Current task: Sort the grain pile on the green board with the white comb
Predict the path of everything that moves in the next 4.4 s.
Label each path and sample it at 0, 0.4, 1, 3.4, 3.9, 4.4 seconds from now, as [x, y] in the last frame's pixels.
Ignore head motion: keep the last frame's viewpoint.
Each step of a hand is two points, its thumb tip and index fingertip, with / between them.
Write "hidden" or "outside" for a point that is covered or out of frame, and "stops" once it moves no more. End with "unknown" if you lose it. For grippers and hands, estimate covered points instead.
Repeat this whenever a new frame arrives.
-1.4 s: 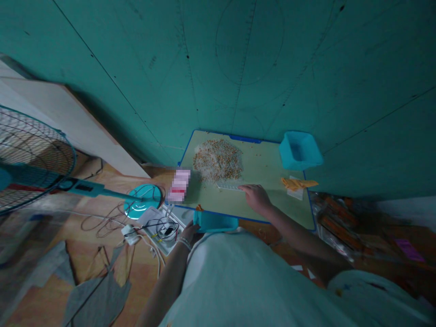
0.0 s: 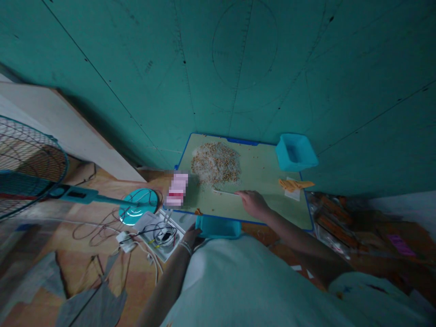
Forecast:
white slotted comb: [226, 192] [224, 200] [221, 214] [220, 200] [224, 197] [225, 200]
right hand: [243, 198]/[234, 194] [242, 204]/[232, 201] [239, 217]/[230, 214] [239, 204]/[229, 201] stops

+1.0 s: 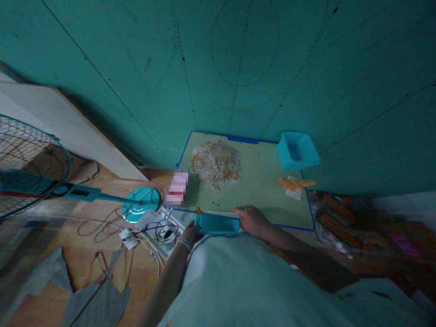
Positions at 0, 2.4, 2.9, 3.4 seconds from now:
white slotted comb: [221, 213] [220, 199] [224, 196] [225, 199]
right hand: [239, 216]/[230, 213] [239, 203]/[229, 200] stops

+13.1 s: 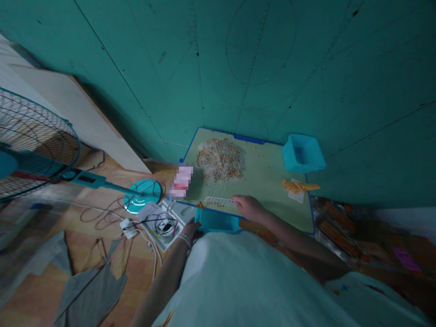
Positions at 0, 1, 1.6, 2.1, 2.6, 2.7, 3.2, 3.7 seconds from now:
white slotted comb: [220, 201] [222, 207] [223, 208] [222, 208] [220, 209] [220, 209] [222, 207] [239, 202]
right hand: [237, 203]/[228, 202] [238, 209]/[229, 207] [239, 210]/[231, 207] [239, 211]/[231, 208] [236, 212]/[228, 211] [237, 212]/[228, 211] [237, 210]/[230, 207] [252, 205]/[245, 203]

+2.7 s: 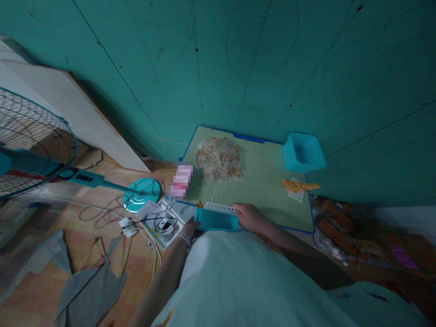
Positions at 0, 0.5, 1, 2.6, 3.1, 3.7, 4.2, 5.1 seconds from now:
white slotted comb: [220, 209] [221, 206] [239, 201] [235, 210] [233, 206] [233, 207] [233, 209] [234, 204]
right hand: [236, 211]/[228, 210] [237, 209]/[229, 207] [252, 205]/[245, 202] [249, 212]/[242, 211] [247, 209]/[240, 207] [247, 210]/[239, 207] [247, 211]/[238, 208] [249, 209]/[241, 205]

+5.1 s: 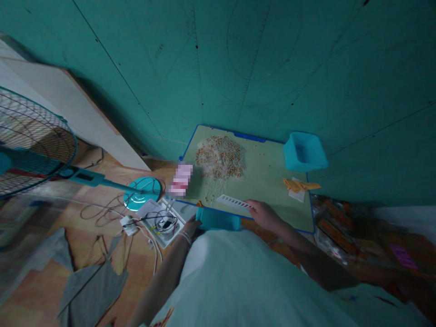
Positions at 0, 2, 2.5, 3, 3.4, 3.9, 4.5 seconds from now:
white slotted comb: [234, 203] [228, 201] [227, 209] [220, 198] [218, 202] stops
right hand: [250, 209]/[241, 204] [244, 206]/[237, 202] [243, 212]/[235, 210] [236, 203]/[228, 198] stops

